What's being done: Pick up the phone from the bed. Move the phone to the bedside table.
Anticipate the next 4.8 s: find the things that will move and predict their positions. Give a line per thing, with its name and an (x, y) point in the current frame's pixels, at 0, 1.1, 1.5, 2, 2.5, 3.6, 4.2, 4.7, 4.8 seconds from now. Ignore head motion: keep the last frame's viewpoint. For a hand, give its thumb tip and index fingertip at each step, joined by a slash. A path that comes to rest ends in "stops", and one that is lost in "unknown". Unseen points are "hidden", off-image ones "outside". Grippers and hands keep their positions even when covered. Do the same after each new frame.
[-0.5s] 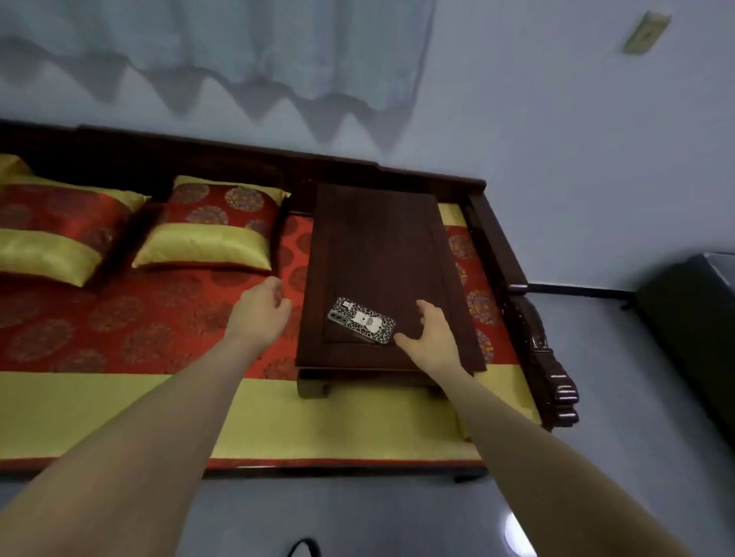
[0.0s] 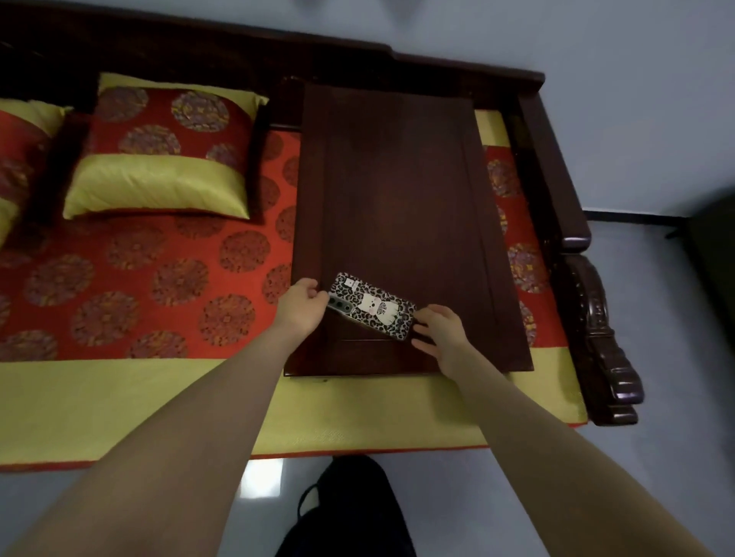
phone in leopard-print case: (371, 307) (365, 300) (296, 311) outside outside hidden hidden outside outside
left hand: (324, 293)/(316, 284) (334, 282)/(332, 280) (262, 303)/(271, 300) outside unknown
right hand: (413, 316)/(424, 310) (401, 293)/(402, 292) (326, 341)/(310, 271) outside outside unknown

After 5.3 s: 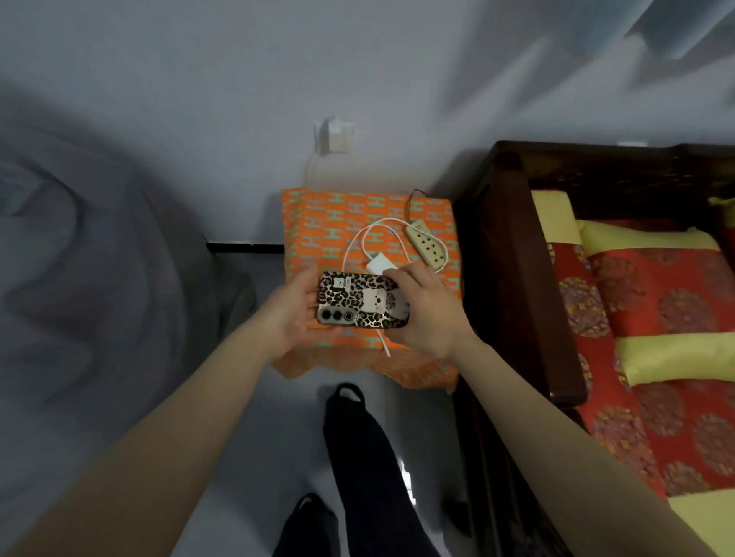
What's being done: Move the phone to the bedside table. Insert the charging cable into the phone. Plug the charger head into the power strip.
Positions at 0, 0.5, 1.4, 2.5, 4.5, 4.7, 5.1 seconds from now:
phone in leopard-print case: (362, 300) (353, 247) (315, 245) (311, 253) (335, 224) stops
white charging cable: (370, 226) (370, 226) (364, 232) (360, 212) (345, 280) stops
white charger head: (380, 264) (380, 264) (380, 264) hidden (454, 243) (449, 237) (434, 239)
left hand: (324, 266)/(346, 283) (323, 225)/(338, 236) (297, 226)/(309, 226) (288, 235)/(307, 236) unknown
right hand: (386, 332)/(388, 272) (365, 270)/(373, 232) (399, 364)/(375, 351) (348, 248)/(344, 242) (454, 233)/(459, 244) (445, 234)/(456, 235) (426, 237)/(437, 233)

